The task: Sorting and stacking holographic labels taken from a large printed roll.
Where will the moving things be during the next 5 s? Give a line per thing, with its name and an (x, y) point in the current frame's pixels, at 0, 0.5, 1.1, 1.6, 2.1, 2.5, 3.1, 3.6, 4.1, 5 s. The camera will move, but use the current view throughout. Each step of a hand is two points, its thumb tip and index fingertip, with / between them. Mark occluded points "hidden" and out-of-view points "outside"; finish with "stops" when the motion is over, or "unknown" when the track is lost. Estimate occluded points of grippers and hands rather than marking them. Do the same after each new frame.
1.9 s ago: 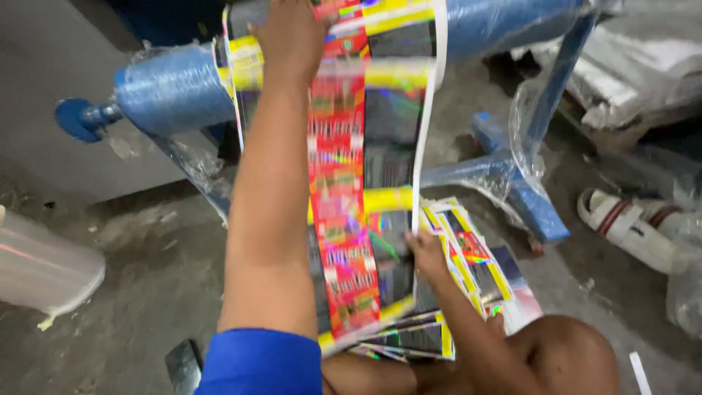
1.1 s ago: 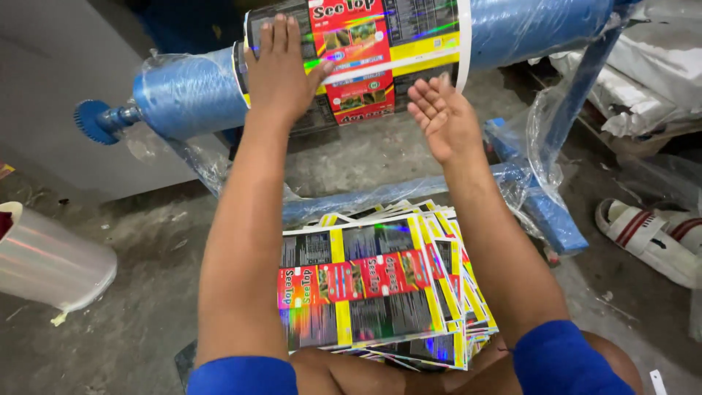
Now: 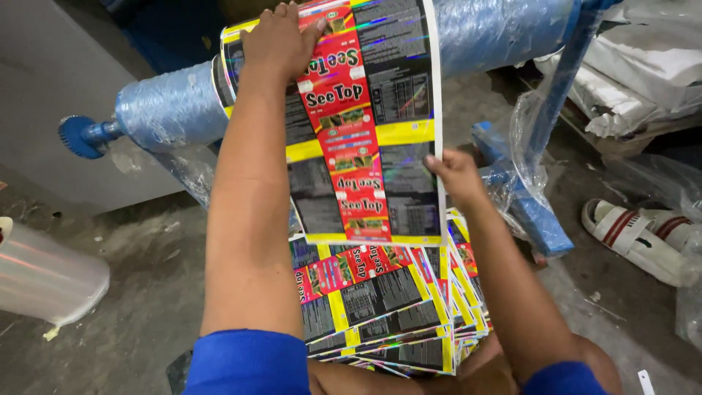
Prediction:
large printed label roll: (327, 60) (318, 66) (324, 75) (323, 66) (319, 56) (317, 57) (317, 70) (300, 70) (314, 64) (315, 57)
holographic label sheet: (349, 143) (349, 182) (315, 275) (315, 275) (315, 275) (315, 275) hidden hidden hidden hidden
holographic label sheet: hidden hidden (316, 48) (319, 75) (331, 135) (345, 162) (359, 269) (335, 270) stops
holographic label sheet: hidden hidden hidden hidden hidden hidden hidden (235, 53) (281, 71) (331, 161)
left hand: (322, 23)/outside (318, 28)/(304, 24) (310, 67)/(289, 37) (316, 92)/(297, 60) (310, 23)/(287, 1) (316, 19)/(288, 1) (308, 40)/(287, 35) (293, 92)/(281, 69) (297, 52)/(279, 22) (355, 13)/outside
right hand: (427, 160)/(422, 160) (432, 197)/(428, 201) (355, 202)/(354, 191) (424, 111)/(422, 111) (425, 169)/(417, 156) (422, 161)/(414, 159) (387, 215)/(387, 212) (416, 59)/(401, 69) (413, 123)/(405, 134) (421, 186)/(416, 184)

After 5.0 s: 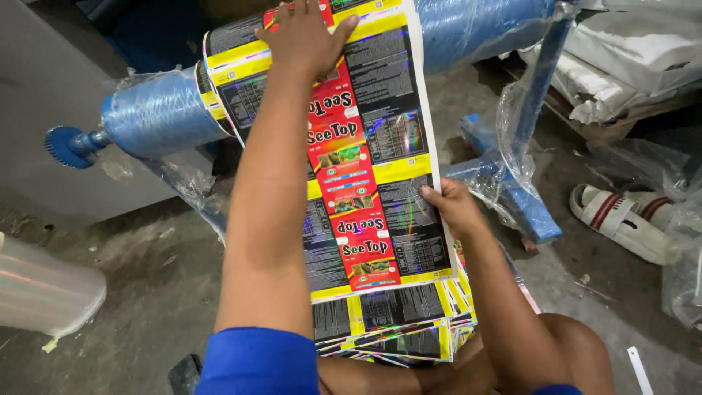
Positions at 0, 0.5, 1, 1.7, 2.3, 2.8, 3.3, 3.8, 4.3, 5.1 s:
large printed label roll: (313, 66) (306, 78) (315, 85) (301, 61) (302, 66) (307, 63) (317, 72) (315, 66) (297, 51) (297, 60)
holographic label sheet: (347, 181) (338, 240) (340, 293) (340, 293) (340, 293) (340, 293) (340, 293) hidden hidden hidden
holographic label sheet: hidden hidden (311, 53) (318, 100) (331, 155) (333, 189) (353, 257) (334, 266) stops
holographic label sheet: hidden hidden hidden hidden hidden hidden hidden (319, 45) (319, 88) (306, 85)
left hand: (351, 21)/outside (345, 35)/(304, 5) (296, 49)/(260, 19) (294, 47)/(273, 19) (300, 22)/(271, 4) (318, 27)/(282, 7) (306, 37)/(290, 11) (312, 73)/(294, 46) (291, 34)/(268, 5) (285, 16)/outside
right hand: (424, 190)/(417, 188) (411, 240)/(416, 243) (363, 165)/(362, 158) (410, 151)/(406, 154) (413, 179)/(407, 177) (404, 214)/(403, 217) (413, 225)/(415, 225) (428, 57)/(408, 57) (412, 153)/(407, 157) (371, 112)/(391, 79)

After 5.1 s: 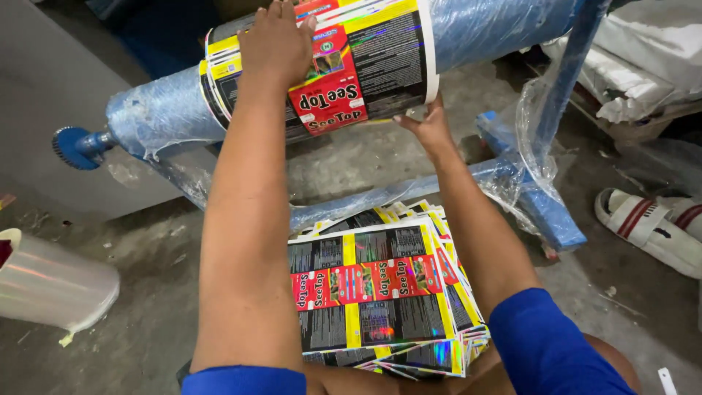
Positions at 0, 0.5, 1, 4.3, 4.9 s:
large printed label roll: (320, 68) (318, 69) (325, 54) (316, 70) (295, 54)
holographic label sheet: (329, 93) (341, 143) (344, 194) (348, 392) (348, 392)
holographic label sheet: hidden hidden hidden (344, 241) (337, 277)
left hand: (310, 20)/outside (308, 14)/(286, 7) (315, 5)/(292, 26) (343, 2)/(328, 1) (376, 22)/outside
right hand: (397, 122)/(420, 87) (406, 153)/(411, 156) (473, 191)/(457, 175) (434, 227)/(429, 218) (425, 250)/(417, 242)

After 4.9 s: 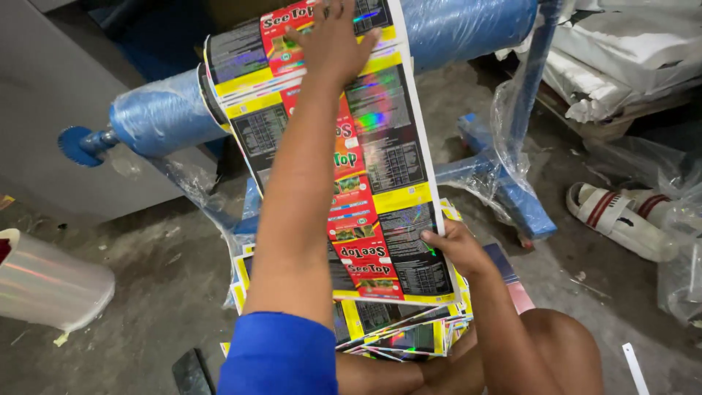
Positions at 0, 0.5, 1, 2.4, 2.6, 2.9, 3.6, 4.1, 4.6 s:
large printed label roll: (305, 60) (319, 76) (333, 90) (304, 66) (304, 64) (302, 65) (315, 70) (321, 77) (316, 65)
holographic label sheet: (351, 206) (353, 197) (372, 274) (349, 259) (349, 259) (349, 259) (349, 259) hidden hidden
holographic label sheet: hidden hidden (337, 62) (337, 159) (338, 169) (326, 177) (343, 234) (358, 286) (351, 282)
holographic label sheet: hidden hidden hidden hidden hidden hidden hidden (321, 41) (319, 79)
right hand: (423, 235)/(415, 229) (399, 232)/(399, 233) (407, 234)/(401, 224) (441, 183)/(416, 169) (401, 185)/(396, 178) (429, 185)/(415, 170) (415, 243)/(419, 243) (367, 215)/(370, 207) (407, 127)/(405, 130)

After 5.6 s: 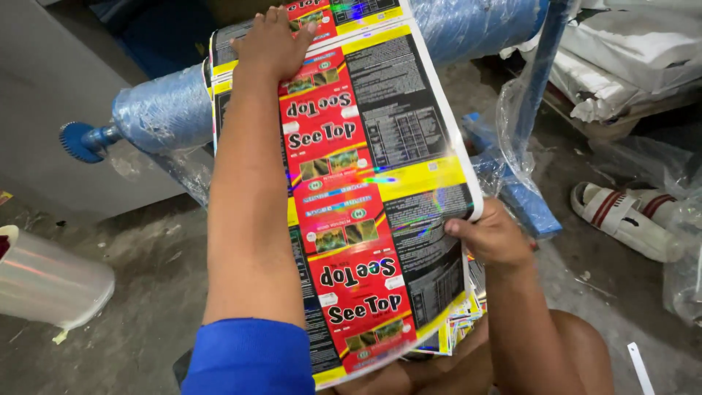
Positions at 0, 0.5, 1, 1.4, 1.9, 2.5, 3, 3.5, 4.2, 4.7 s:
large printed label roll: (313, 55) (309, 56) (319, 66) (343, 76) (330, 68) (329, 60) (328, 55) (320, 62) (335, 76) (324, 52)
holographic label sheet: (335, 195) (356, 175) (369, 247) (366, 280) (358, 277) (358, 277) (358, 277) (358, 277) hidden hidden
holographic label sheet: hidden hidden hidden (349, 42) (339, 84) (358, 165) (348, 179) (364, 195) (372, 279) (367, 265)
left hand: (311, 28)/(278, 4) (400, 22)/outside (360, 8)/(342, 4) (332, 36)/(309, 19) (332, 75)/(302, 39) (324, 14)/outside (320, 9)/(306, 19) (388, 29)/outside (327, 34)/(292, 7) (333, 63)/(299, 35)
right hand: (450, 226)/(441, 212) (415, 207)/(411, 203) (432, 221)/(424, 207) (384, 209)/(383, 202) (422, 122)/(419, 122) (442, 178)/(434, 158) (460, 163)/(446, 153) (428, 205)/(423, 203) (380, 229)/(382, 219) (415, 87)/(414, 88)

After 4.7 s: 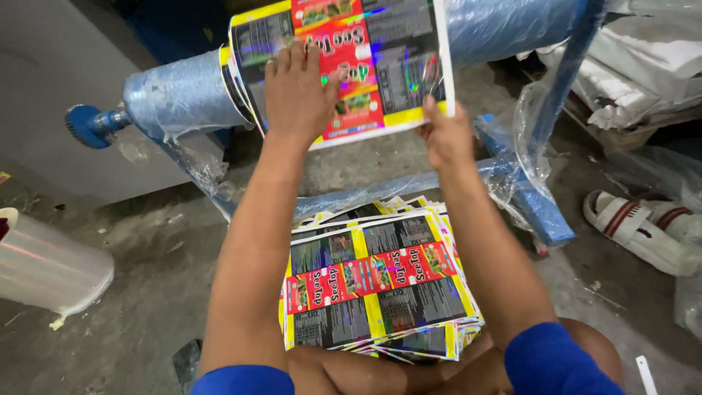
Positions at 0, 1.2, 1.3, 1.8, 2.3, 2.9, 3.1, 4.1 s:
large printed label roll: (335, 60) (342, 50) (348, 47) (334, 53) (330, 64) (352, 65) (346, 60) (340, 48)
holographic label sheet: (349, 68) (370, 151) (372, 161) (381, 187) (389, 243) (376, 281) stops
holographic label sheet: hidden hidden hidden hidden hidden (360, 35) (353, 49) (368, 171)
left hand: (344, 72)/(309, 41) (324, 10)/(307, 24) (329, 9)/(309, 23) (427, 11)/outside (363, 1)/outside (340, 44)/(300, 18) (343, 78)/(305, 56) outside
right hand: (427, 98)/(426, 99) (492, 158)/(476, 146) (481, 181)/(470, 171) (440, 212)/(434, 210) (450, 217)/(444, 206) (419, 121)/(411, 107) (447, 66)/(438, 65) (453, 184)/(445, 175)

